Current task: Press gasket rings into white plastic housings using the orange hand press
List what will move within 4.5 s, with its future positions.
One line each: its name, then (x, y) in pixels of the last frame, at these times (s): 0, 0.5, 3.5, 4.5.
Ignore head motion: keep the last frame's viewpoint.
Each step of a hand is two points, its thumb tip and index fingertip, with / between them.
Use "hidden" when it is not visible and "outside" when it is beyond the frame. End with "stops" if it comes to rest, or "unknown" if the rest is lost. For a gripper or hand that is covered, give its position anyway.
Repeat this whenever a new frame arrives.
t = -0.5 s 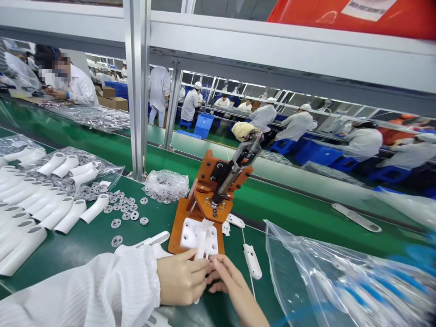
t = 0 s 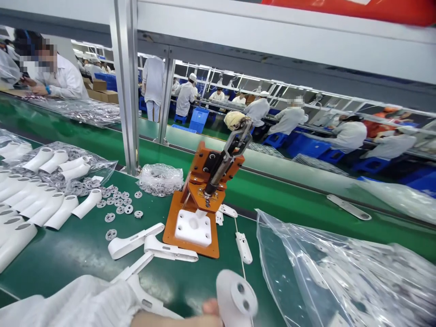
white plastic housing: (221, 256) (258, 280) (307, 178) (307, 178)
left hand: outside (155, 221)/(167, 221) (198, 220)/(193, 220) (204, 258)/(220, 248)

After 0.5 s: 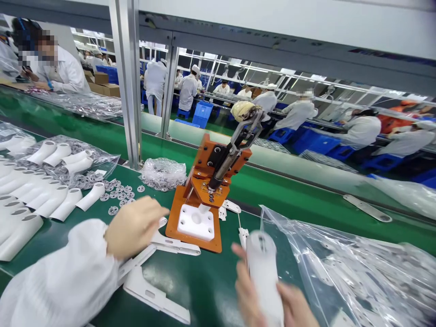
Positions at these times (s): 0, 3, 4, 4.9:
white plastic housing: (264, 277) (317, 173) stops
white plastic housing: hidden hidden (210, 237) (218, 243)
press lever with tape-wrapped handle: (243, 111) (243, 111) (243, 111) (272, 193)
left hand: (158, 215)/(169, 215) (201, 216)/(195, 215) (207, 253)/(223, 244) (217, 252)/(222, 247)

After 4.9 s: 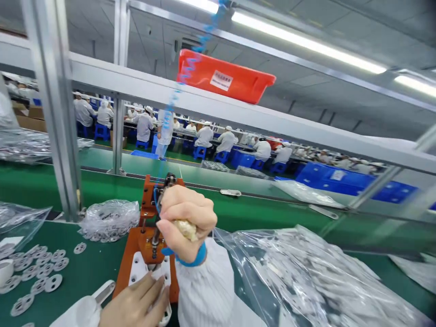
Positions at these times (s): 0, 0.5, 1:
white plastic housing: (162, 291) (161, 290) (155, 276)
left hand: (159, 304)/(169, 292) (150, 311)/(168, 292) (161, 283)/(166, 282)
right hand: (159, 222)/(168, 233) (158, 220)/(163, 234) (157, 215)/(153, 220)

